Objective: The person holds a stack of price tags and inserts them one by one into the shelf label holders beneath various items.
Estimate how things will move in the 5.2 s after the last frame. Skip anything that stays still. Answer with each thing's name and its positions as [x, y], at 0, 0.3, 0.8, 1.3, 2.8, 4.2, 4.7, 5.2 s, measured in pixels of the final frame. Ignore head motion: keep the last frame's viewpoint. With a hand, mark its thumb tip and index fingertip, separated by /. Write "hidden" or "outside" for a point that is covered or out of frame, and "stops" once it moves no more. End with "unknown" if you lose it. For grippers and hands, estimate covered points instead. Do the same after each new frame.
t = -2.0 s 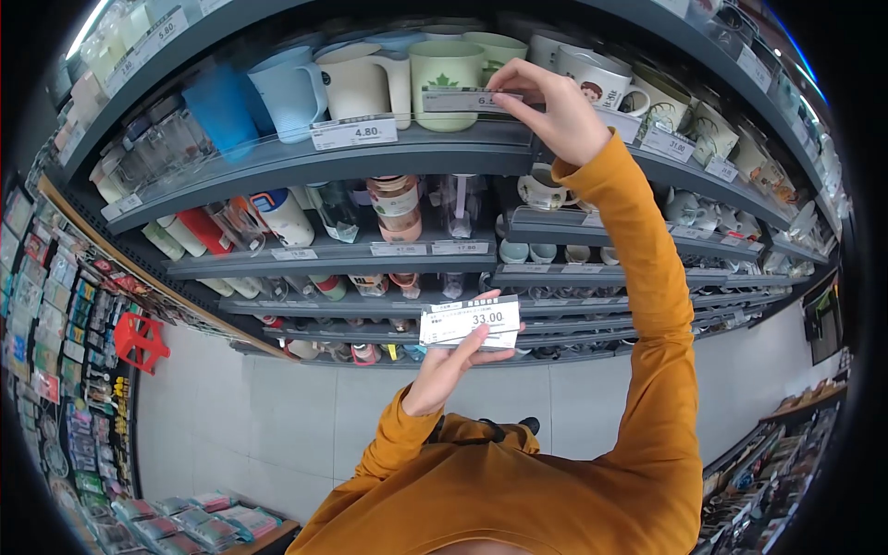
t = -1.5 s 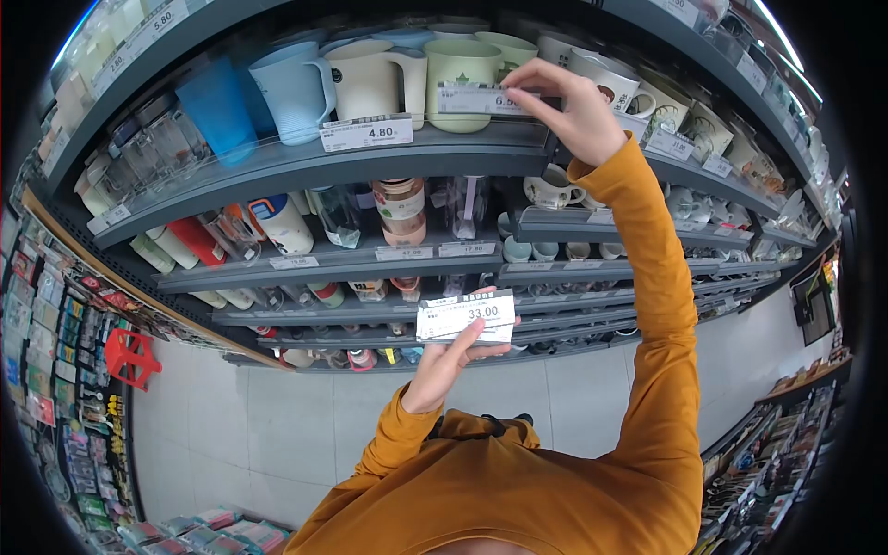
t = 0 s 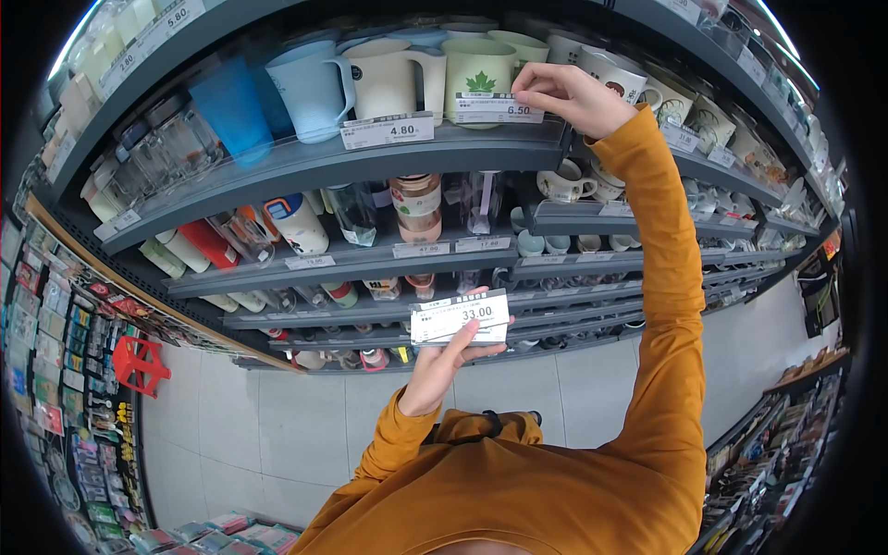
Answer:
stack of white price tags: [459, 322] [454, 325] [446, 332] [455, 345] [389, 528] [197, 400] [211, 395] [230, 393]
33.00 price tag: [461, 315] [456, 317] [448, 317] [460, 324] [408, 507] [248, 260] [258, 269] [258, 269]
51.90 price tag: hidden hidden hidden hidden hidden [197, 396] [211, 390] [230, 384]
left hand: [472, 320]/[483, 290] [468, 324]/[477, 291] [461, 326]/[478, 298] [475, 340]/[489, 313] [399, 524]/[410, 510] [197, 400]/[208, 382] [211, 394]/[223, 377] [233, 390]/[245, 369]
right hand: [523, 99]/[521, 97] [523, 111]/[520, 100] [499, 275]/[500, 270] [506, 313]/[514, 307] [425, 521]/[423, 505] [250, 257]/[254, 251] [235, 296]/[241, 287] [251, 373]/[255, 370]

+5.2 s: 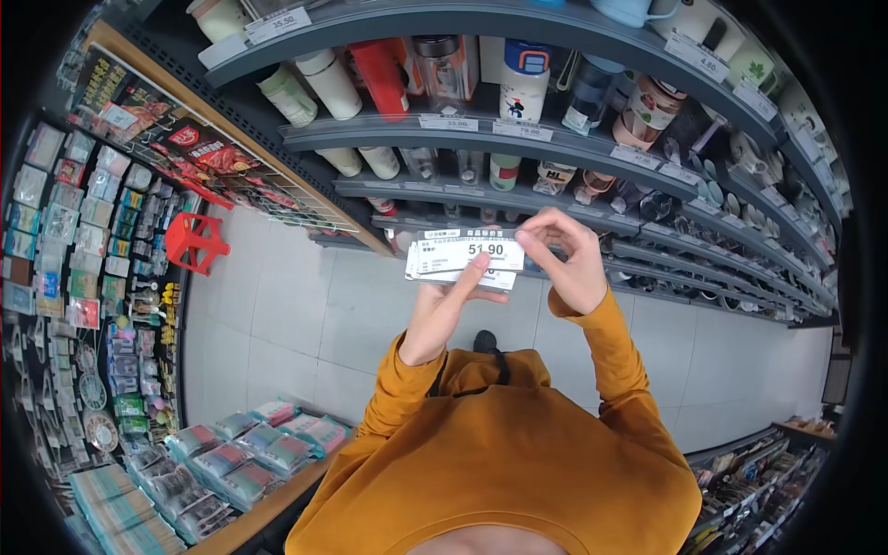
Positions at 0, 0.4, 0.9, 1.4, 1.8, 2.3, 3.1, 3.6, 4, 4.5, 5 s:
stack of white price tags: [462, 264] [473, 264] [444, 278] [363, 288] [286, 259] [251, 243] [232, 215] [234, 215] [238, 225] [289, 293] [330, 377]
51.90 price tag: [469, 251] [485, 250] [473, 244] [391, 237] [342, 183] [335, 179] hidden hidden hidden [375, 189] [375, 189]
87.80 price tag: hidden hidden [447, 270] [368, 280] [290, 250] [255, 237] [236, 208] [254, 208] [251, 216] [306, 284] [349, 368]
left hand: [482, 259]/[488, 234] [494, 262]/[501, 240] [462, 271]/[470, 258] [372, 279]/[379, 280] [292, 252]/[299, 256] [256, 237]/[263, 241] [237, 207]/[244, 208] [241, 205]/[247, 206] [248, 215]/[257, 205] [300, 291]/[313, 277] [344, 380]/[357, 366]
right hand: [521, 239]/[520, 235] [531, 238]/[533, 245] [504, 249]/[508, 243] [416, 230]/[418, 220] [360, 182]/[359, 173] [348, 177]/[348, 175] [307, 203]/[312, 201] [290, 215]/[293, 206] [277, 216]/[278, 210] [336, 289]/[340, 288] [386, 376]/[391, 376]

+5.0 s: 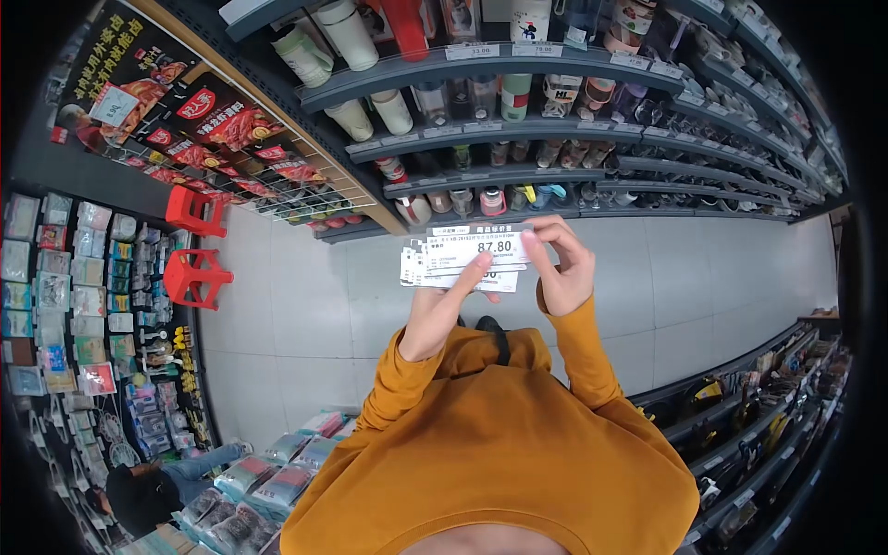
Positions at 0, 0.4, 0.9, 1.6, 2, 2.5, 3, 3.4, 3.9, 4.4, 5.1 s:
stack of white price tags: [459, 264] [474, 280] [501, 275] [479, 197] [466, 134] [474, 111] [518, 114] [535, 102] [558, 96] [582, 129] [541, 98]
87.80 price tag: [479, 247] [494, 262] [536, 258] [538, 147] [525, 109] [520, 117] [519, 118] hidden hidden hidden hidden
42.50 price tag: hidden hidden hidden [483, 194] [473, 131] [478, 110] [515, 111] [531, 98] [553, 92] [576, 118] outside
left hand: [481, 255]/[487, 241] [497, 270]/[502, 255] [523, 270]/[527, 262] [489, 194]/[498, 192] [477, 129]/[483, 129] [486, 103]/[488, 106] [528, 103]/[526, 106] [545, 87]/[540, 91] [569, 86]/[564, 88] [594, 117]/[591, 114] [553, 98]/[551, 90]
right hand: [523, 241]/[525, 243] [537, 264]/[543, 258] [566, 270]/[573, 244] [554, 161]/[556, 147] [534, 112]/[537, 111] [531, 116]/[532, 115] [533, 117]/[530, 115] [535, 124]/[524, 121] [573, 99]/[563, 98] [600, 112]/[590, 93] outside

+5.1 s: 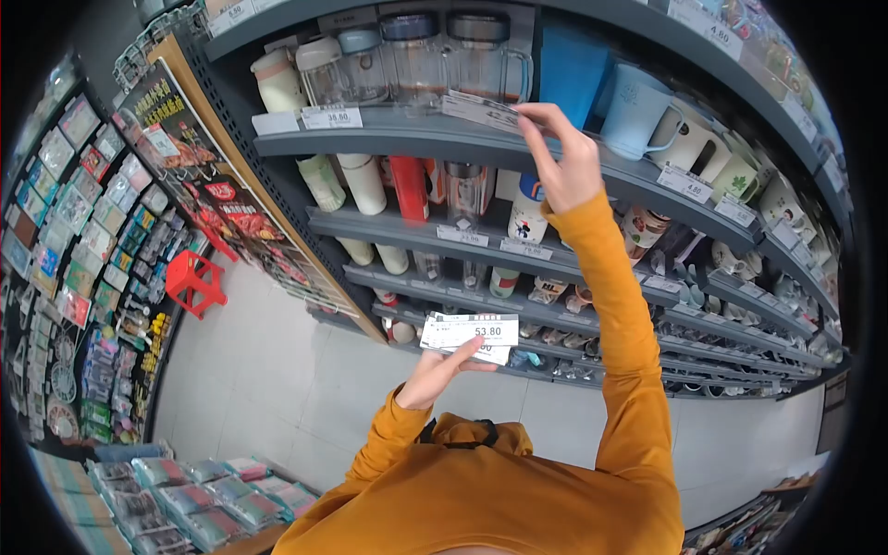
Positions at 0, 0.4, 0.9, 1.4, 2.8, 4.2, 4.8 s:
stack of white price tags: [469, 337] [417, 318] [393, 311] [387, 315] [364, 338] [290, 276] [293, 283]
42.50 price tag: [481, 111] [451, 98] [434, 114] stops
53.80 price tag: [472, 330] [430, 307] [408, 300] [404, 300] [383, 230] [362, 219] [362, 219]
4.50 price tag: hidden hidden hidden hidden [365, 330] [295, 269] [296, 275]
left hand: [477, 343]/[487, 328] [424, 323]/[437, 315] [397, 314]/[413, 307] [394, 311]/[407, 301] [367, 339]/[378, 330] [292, 275]/[306, 274] [295, 284]/[308, 281]
right hand: [525, 128]/[524, 115] [483, 94]/[477, 86] [461, 102]/[458, 98] [426, 298]/[429, 283] [399, 239]/[403, 231] [319, 273]/[325, 258] [306, 282]/[314, 263]

